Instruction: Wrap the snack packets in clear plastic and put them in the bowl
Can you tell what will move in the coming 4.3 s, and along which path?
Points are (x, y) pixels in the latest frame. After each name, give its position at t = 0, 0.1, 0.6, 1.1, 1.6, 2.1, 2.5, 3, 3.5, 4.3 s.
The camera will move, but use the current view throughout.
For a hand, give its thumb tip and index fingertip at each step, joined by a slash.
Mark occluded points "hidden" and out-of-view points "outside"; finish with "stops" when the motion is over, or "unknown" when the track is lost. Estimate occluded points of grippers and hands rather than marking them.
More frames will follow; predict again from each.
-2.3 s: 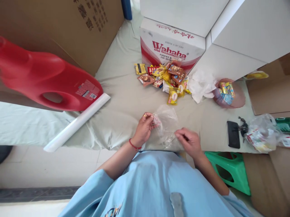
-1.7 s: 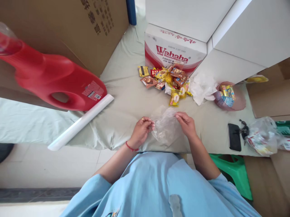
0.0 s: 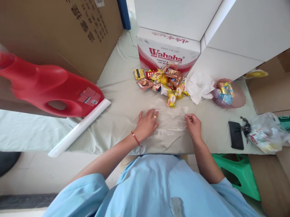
clear plastic sheet: (169, 127) (169, 127) (164, 131) (164, 131) (164, 131) (164, 132) (161, 132) (163, 126) (163, 126) (164, 117)
yellow snack packet: (171, 99) (171, 99) (170, 98) (173, 118) (174, 117) (161, 126) stops
left hand: (158, 124)/(160, 116) (155, 125)/(158, 115) (147, 133)/(147, 123) (148, 128)/(161, 122) (148, 125)/(152, 116) (155, 120)/(156, 113) (144, 114)/(144, 116) (145, 117)/(144, 111) (138, 139)/(149, 130) (142, 121)/(144, 116)
right hand: (187, 117)/(185, 117) (191, 118)/(191, 118) (168, 100)/(173, 100) (174, 120)/(175, 115) (175, 122)/(175, 113) (167, 130)/(163, 124) (167, 127)/(164, 121) (168, 128)/(164, 123) (171, 144)/(168, 128) (175, 108)/(173, 105)

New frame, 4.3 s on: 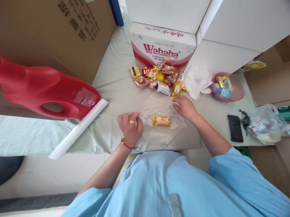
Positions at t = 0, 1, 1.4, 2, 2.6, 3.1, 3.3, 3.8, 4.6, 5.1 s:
clear plastic sheet: (162, 115) (159, 120) (164, 120) (166, 120) (156, 117) (226, 87) (246, 83) (240, 84) (230, 87) (230, 87)
yellow snack packet: (162, 121) (160, 120) (161, 118) (159, 118) (155, 117) (226, 87) (246, 83) (241, 84) (230, 87) (230, 87)
left hand: (140, 119)/(142, 114) (138, 115)/(140, 112) (154, 120)/(155, 120) (162, 130)/(167, 121) (136, 132)/(141, 130) (136, 135)/(140, 133) (136, 134)/(140, 132) (136, 133)/(139, 131) (136, 134)/(139, 132) (142, 128)/(146, 129)
right hand: (173, 104)/(171, 102) (160, 128)/(155, 125) (162, 129)/(157, 126) (178, 123)/(179, 123) (149, 125)/(151, 116) (235, 89)/(233, 81) (254, 79)/(249, 77) (241, 77)/(237, 78) (209, 90)/(210, 89) (181, 103)/(180, 103)

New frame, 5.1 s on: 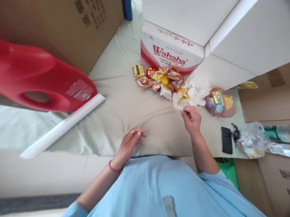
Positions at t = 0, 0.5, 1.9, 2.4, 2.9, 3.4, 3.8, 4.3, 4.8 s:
clear plastic sheet: (178, 101) (156, 125) (160, 123) (161, 125) (159, 122) (156, 124) (158, 128) stops
yellow snack packet: (184, 93) (184, 93) (184, 93) (184, 93) (184, 93) (184, 93) (184, 93) (180, 97) (154, 119)
left hand: (141, 132)/(144, 133) (154, 122)/(152, 126) (136, 122)/(133, 124) (148, 131)/(150, 130) (143, 116)/(141, 121) (134, 126)/(133, 122) (143, 124)/(144, 114) (141, 127)/(140, 115) (144, 125)/(147, 112)
right hand: (184, 111)/(182, 111) (166, 137)/(167, 130) (185, 120)/(186, 118) (160, 134)/(154, 136) (178, 141)/(173, 141) (181, 127)/(177, 123) (182, 131)/(179, 126) (179, 98)/(181, 99) (163, 121)/(159, 120)

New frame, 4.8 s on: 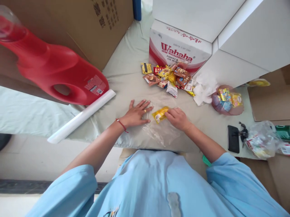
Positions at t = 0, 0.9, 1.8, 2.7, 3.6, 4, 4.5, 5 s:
clear plastic sheet: (162, 127) (162, 120) (169, 123) (168, 122) (162, 119) (160, 116) (164, 123) (166, 124)
yellow snack packet: (160, 114) (159, 117) (169, 123) (169, 123) (169, 123) (170, 122) (166, 123) (166, 123)
left hand: (150, 120)/(153, 108) (144, 136)/(159, 126) (151, 120)/(153, 116) (148, 128)/(148, 130) (134, 121)/(131, 118) (165, 127)/(169, 122) (154, 126)/(159, 122) (153, 121)/(154, 123)
right hand: (168, 116)/(165, 115) (165, 121)/(158, 114) (187, 134)/(187, 136) (191, 130)/(187, 130) (181, 110)/(179, 107) (164, 110)/(162, 107) (171, 128)/(163, 127) (171, 129)/(163, 128)

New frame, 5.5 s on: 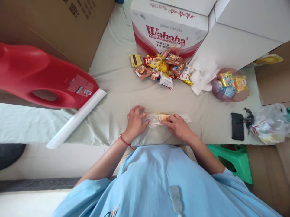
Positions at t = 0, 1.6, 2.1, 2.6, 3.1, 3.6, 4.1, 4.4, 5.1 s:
clear plastic sheet: (164, 119) (164, 114) hidden hidden hidden (222, 78) stops
yellow snack packet: (164, 118) (164, 114) hidden hidden hidden (222, 78) stops
small folded white plastic piece: hidden hidden hidden hidden hidden hidden (176, 106) (186, 95) (186, 95)
left hand: (150, 118)/(148, 117) (143, 127)/(146, 125) (145, 127)/(146, 121) (144, 127)/(146, 121) (143, 128)/(147, 125) (162, 120)/(162, 122) (155, 117)/(154, 122) (157, 117)/(155, 122) (150, 120)/(148, 125)
right hand: (168, 125)/(160, 122) (168, 118)/(165, 110) unknown

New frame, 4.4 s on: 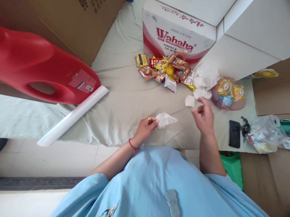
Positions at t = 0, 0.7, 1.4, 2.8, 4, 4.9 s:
clear plastic sheet: (165, 120) (166, 124) (160, 121) (173, 130) (166, 117) (162, 124)
left hand: (160, 120)/(157, 125) (153, 123)/(150, 128) (161, 127)/(155, 122) (176, 121)/(172, 123) (157, 121)/(153, 115) (151, 115)/(154, 115)
right hand: (188, 111)/(194, 99) (177, 119)/(177, 120) (168, 124)/(169, 125) (179, 125)/(175, 123) (183, 118)/(181, 118) (175, 125)/(175, 131)

